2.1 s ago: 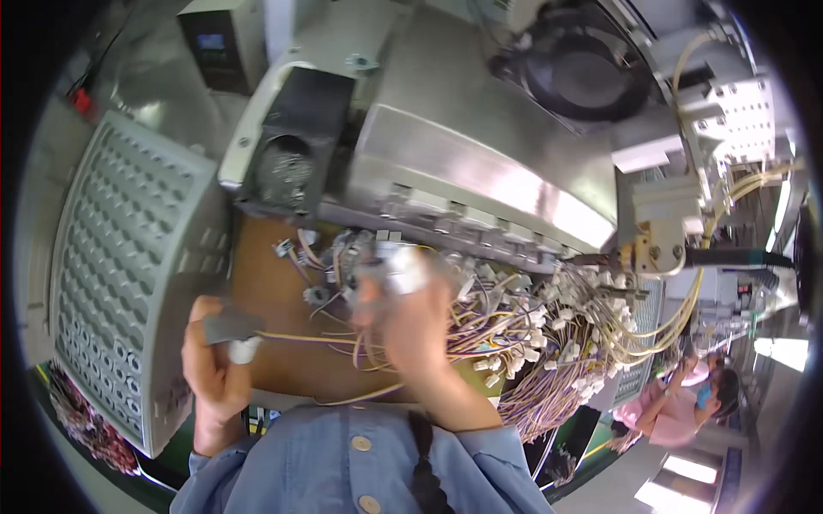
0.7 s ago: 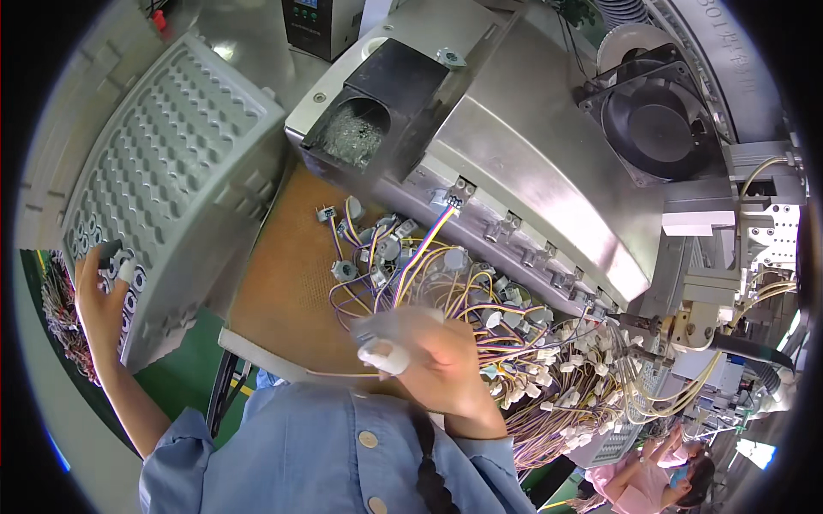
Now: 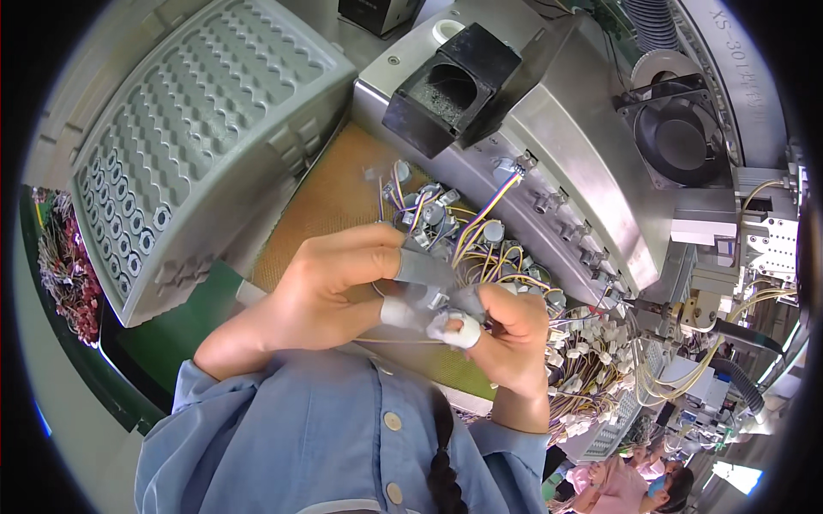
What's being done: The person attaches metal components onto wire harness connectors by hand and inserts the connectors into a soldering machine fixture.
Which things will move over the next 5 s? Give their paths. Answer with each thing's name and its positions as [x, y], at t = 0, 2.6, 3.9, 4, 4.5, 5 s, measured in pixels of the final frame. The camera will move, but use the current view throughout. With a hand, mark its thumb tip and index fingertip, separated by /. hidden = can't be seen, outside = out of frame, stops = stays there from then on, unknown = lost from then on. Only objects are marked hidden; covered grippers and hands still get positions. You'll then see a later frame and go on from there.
round metal motor: [428, 299] [546, 207] stops
round metal motor: hidden [84, 172] [465, 345] [462, 341] [473, 344] [552, 268]
multicolored wire harness: [444, 328] [525, 238] stops
multicolored wire harness: hidden [400, 305] [477, 358] [474, 352] [479, 350] [522, 300]
left hand: [388, 301]/[420, 274] [85, 174]/[87, 151] [424, 342]/[450, 317] [420, 340]/[445, 315] [409, 324]/[440, 327] [394, 268]/[371, 191]
right hand: [435, 327]/[453, 323] [417, 326]/[422, 301] [462, 360]/[466, 355] [459, 356]/[463, 354] [459, 350]/[455, 348] [564, 273]/[535, 256]

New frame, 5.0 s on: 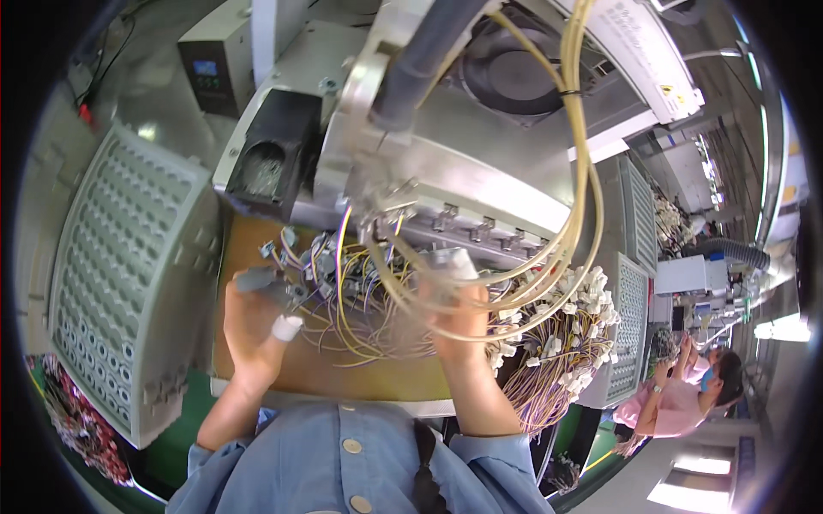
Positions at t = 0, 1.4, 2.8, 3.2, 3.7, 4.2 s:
round metal motor: [446, 261] [442, 227] stops
multicolored wire harness: [431, 302] [434, 259] stops
left hand: [300, 325]/[260, 270] [283, 280]/[260, 250] [296, 288]/[274, 262] [302, 294]/[283, 275] [309, 309]/[294, 292] [311, 310]/[298, 293]
right hand: [463, 259]/[433, 255] [444, 383]/[454, 364] [524, 304]/[534, 288] [551, 274]/[559, 266] [561, 262]/[572, 260] [573, 277]/[580, 269]

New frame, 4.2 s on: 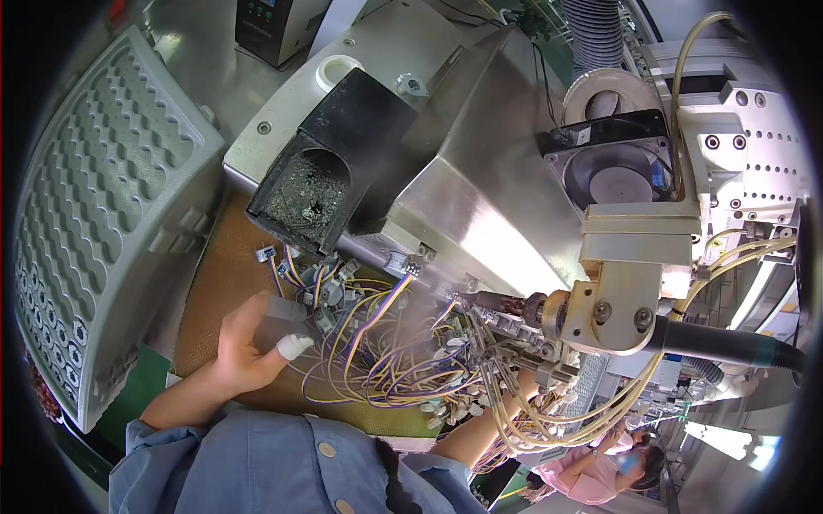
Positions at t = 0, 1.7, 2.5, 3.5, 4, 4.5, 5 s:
round metal motor with wire harness: [405, 267] [405, 267] [405, 267] [418, 290] [392, 426] [382, 453] hidden
round metal motor: [454, 297] [454, 297] [454, 297] [450, 300] [426, 432] [419, 460] hidden
round metal motor: [482, 311] [482, 311] [482, 311] [482, 311] [462, 426] [452, 445] [449, 371]
multicolored wire harness: [437, 324] [437, 324] [437, 324] [439, 319] [409, 442] [403, 466] hidden
multicolored wire harness: [459, 336] [459, 336] [459, 336] [459, 336] [437, 436] [428, 452] [421, 389]
right hand: [551, 351]/[559, 345] [544, 328]/[565, 329] [551, 344]/[568, 336] [470, 352]/[456, 344] [409, 444]/[425, 427] [398, 455]/[420, 445] [444, 377]/[453, 367]

